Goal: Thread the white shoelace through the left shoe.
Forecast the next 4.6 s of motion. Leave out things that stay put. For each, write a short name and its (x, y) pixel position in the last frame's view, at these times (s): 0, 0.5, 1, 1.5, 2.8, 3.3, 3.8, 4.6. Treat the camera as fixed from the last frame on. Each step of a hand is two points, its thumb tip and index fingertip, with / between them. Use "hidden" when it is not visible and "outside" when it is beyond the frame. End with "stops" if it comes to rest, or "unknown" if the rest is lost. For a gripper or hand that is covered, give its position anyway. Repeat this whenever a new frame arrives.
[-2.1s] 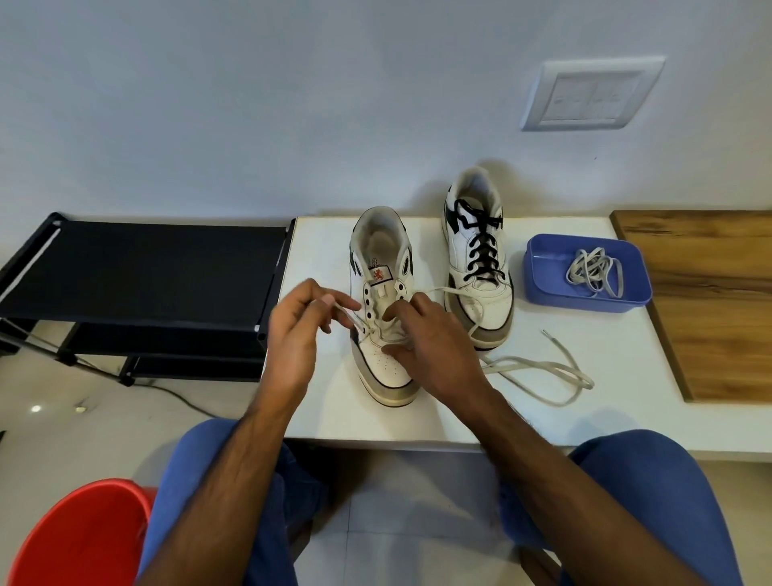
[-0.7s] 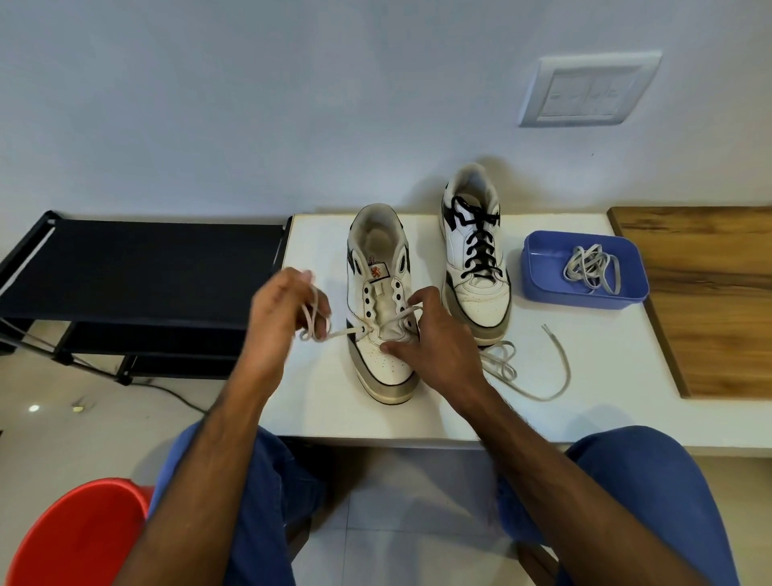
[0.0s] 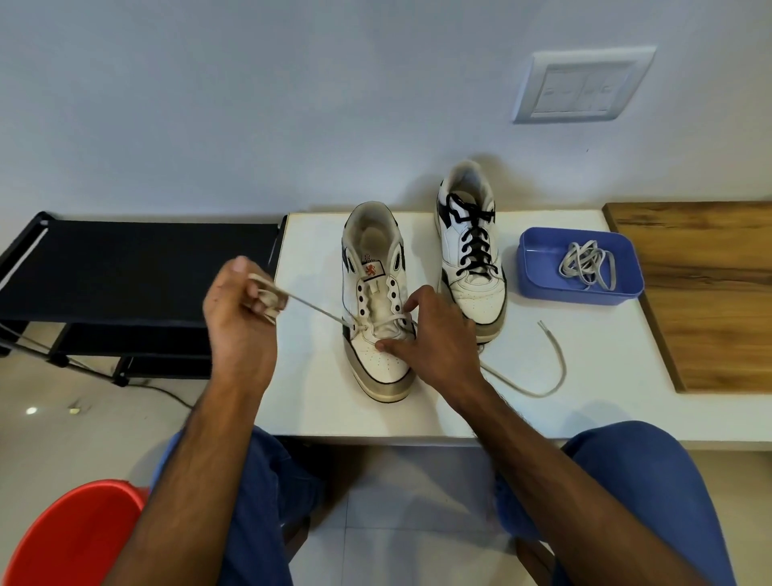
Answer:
white shoelace: (326, 314) (393, 325) (420, 290) (440, 297) (398, 322) (433, 286) (410, 316) (402, 252)
left hand: (253, 260)/(257, 288) (334, 305)/(335, 296) (371, 323)/(355, 303) (359, 316)/(348, 328) (351, 309)/(339, 292) (406, 326)/(403, 319) (302, 253)/(303, 264) (335, 289)/(341, 267)
right hand: (376, 346)/(410, 309) (408, 330)/(406, 314) (441, 277)/(429, 266) (495, 289)/(487, 279) (405, 341)/(405, 314) (446, 279)/(446, 298) (468, 247)/(471, 270) (428, 282)/(405, 272)

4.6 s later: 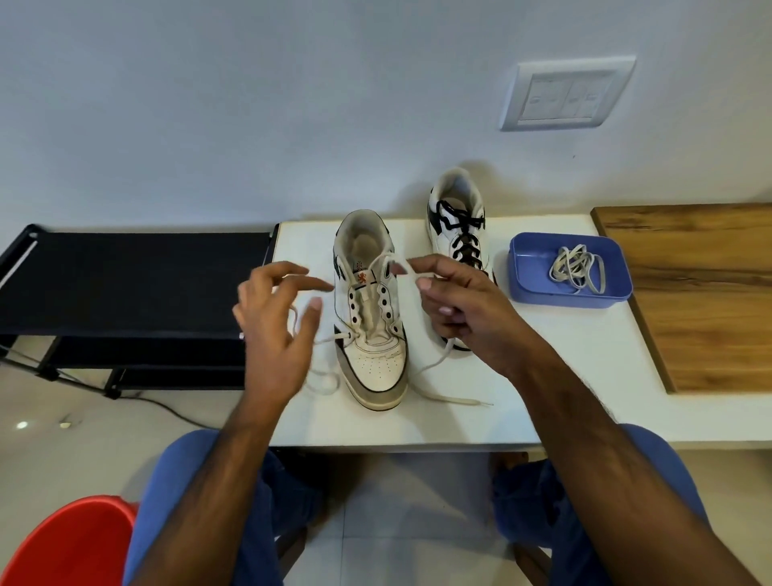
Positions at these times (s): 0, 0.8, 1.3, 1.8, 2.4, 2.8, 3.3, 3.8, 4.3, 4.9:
white shoelace: (392, 260) (342, 289) (369, 329) (367, 311) (371, 322) (362, 321) (377, 327) (385, 334) stops
left hand: (326, 298)/(331, 276) (270, 288)/(271, 283) (398, 331)/(401, 307) (348, 303)/(341, 289) (370, 324)/(367, 317) (360, 323)/(362, 313) (369, 329)/(377, 318) (384, 332)/(384, 326) stops
right hand: (418, 289)/(396, 280) (455, 289)/(457, 294) (389, 334)/(385, 327) (423, 315)/(408, 306) (390, 321)/(384, 300) (388, 319)/(405, 317) (388, 326)/(401, 324) (394, 329)/(402, 328) (400, 334)/(403, 329) (390, 327)/(402, 326)

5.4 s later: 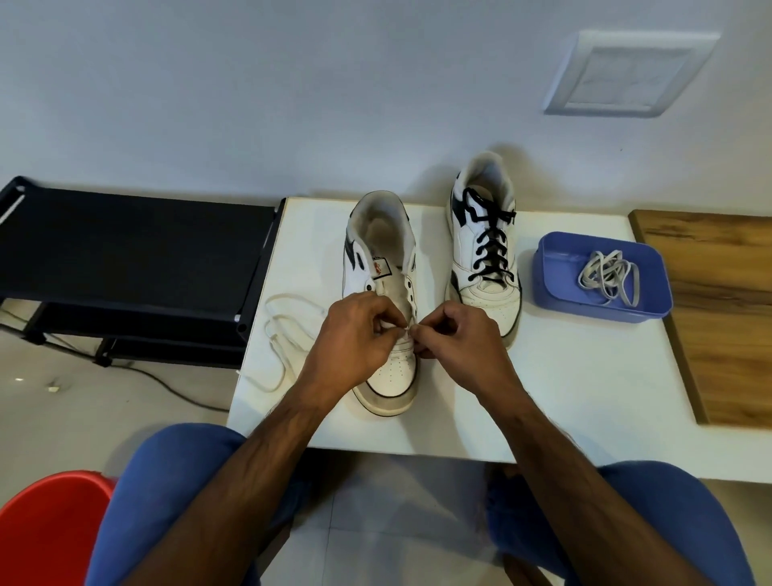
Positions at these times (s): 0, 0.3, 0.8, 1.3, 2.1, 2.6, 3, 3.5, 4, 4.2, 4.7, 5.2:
white shoelace: (405, 331) (401, 331) (402, 341) (396, 333) (391, 327) (424, 326) (396, 330) (412, 324) (448, 299) (446, 301) (402, 332) (416, 327)
left hand: (399, 330)/(404, 325) (395, 329)/(399, 325) (398, 337)/(398, 328) (411, 341)/(411, 313) (419, 349)/(398, 265) (417, 354)/(396, 265) (419, 352)/(396, 264) (420, 352)/(396, 265) (417, 353)/(396, 265) (417, 352)/(394, 264) (423, 344)/(420, 294) (417, 333)/(414, 307)
right hand: (415, 329)/(420, 331) (415, 331)/(418, 333) (416, 337)/(415, 333) (415, 332)/(421, 327) (417, 327)/(421, 328) (461, 288)/(485, 290) (418, 323)/(421, 328) (435, 314)/(457, 311) (490, 271)/(488, 284) (485, 262)/(488, 289) (413, 320)/(419, 318) (444, 309)/(442, 317)

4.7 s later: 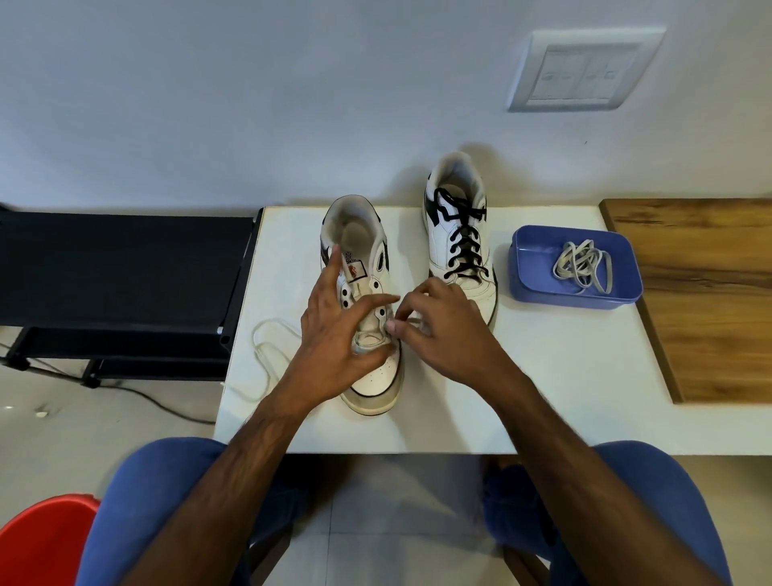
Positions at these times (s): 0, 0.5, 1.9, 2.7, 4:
white shoelace: (380, 333) (390, 327) (385, 204) hidden (414, 488)
right hand: (390, 321)/(397, 318) (417, 309)/(415, 316) unknown

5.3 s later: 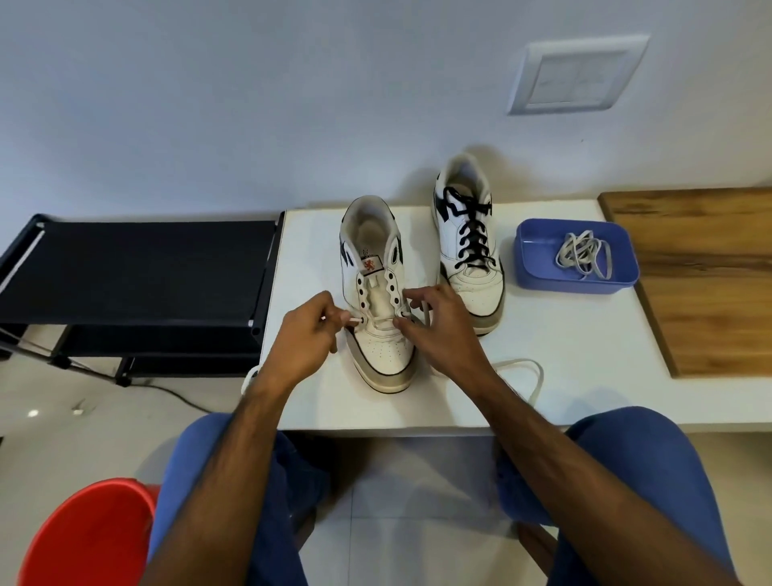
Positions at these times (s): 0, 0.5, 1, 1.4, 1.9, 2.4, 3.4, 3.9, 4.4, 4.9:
white shoelace: (376, 324) (382, 322) (408, 276) hidden hidden (342, 340) (380, 324) (377, 323) (376, 325) (381, 312)
left hand: (343, 310)/(331, 329) (326, 290)/(334, 306) outside unknown
right hand: (396, 322)/(404, 297) (395, 319)/(405, 295) outside unknown

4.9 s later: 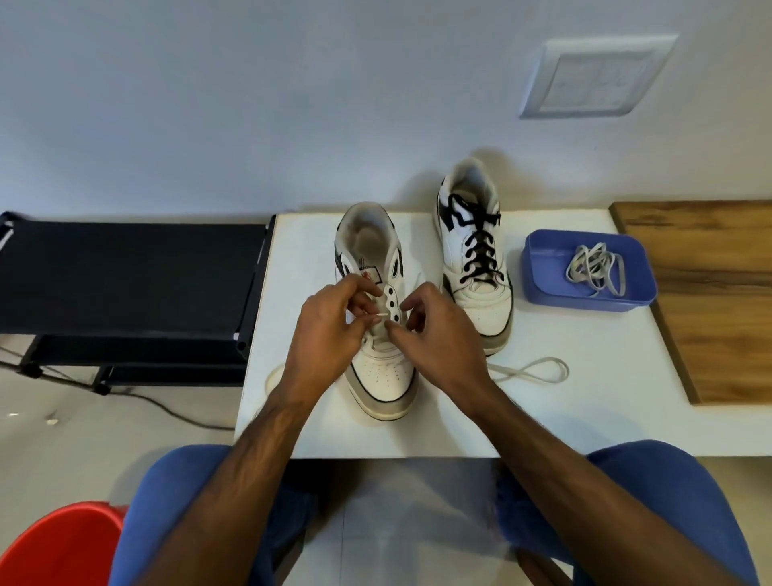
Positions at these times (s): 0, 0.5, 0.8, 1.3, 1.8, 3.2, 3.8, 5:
white shoelace: (380, 332) (387, 347) (389, 343) (391, 342) (394, 339) (441, 319) (424, 298) (426, 328)
left hand: (378, 318)/(380, 296) (387, 324)/(382, 300) (392, 324)/(382, 302) (390, 321)/(388, 300) (397, 314)/(395, 294) (372, 290)/(360, 252) (372, 291)/(361, 253) (377, 296)/(362, 249)
right hand: (383, 321)/(406, 308) (395, 326)/(408, 314) (398, 323)/(409, 314) (401, 320)/(407, 317) (403, 320)/(405, 318) (484, 242)/(491, 256) (450, 264)/(452, 272) (412, 301)/(410, 303)

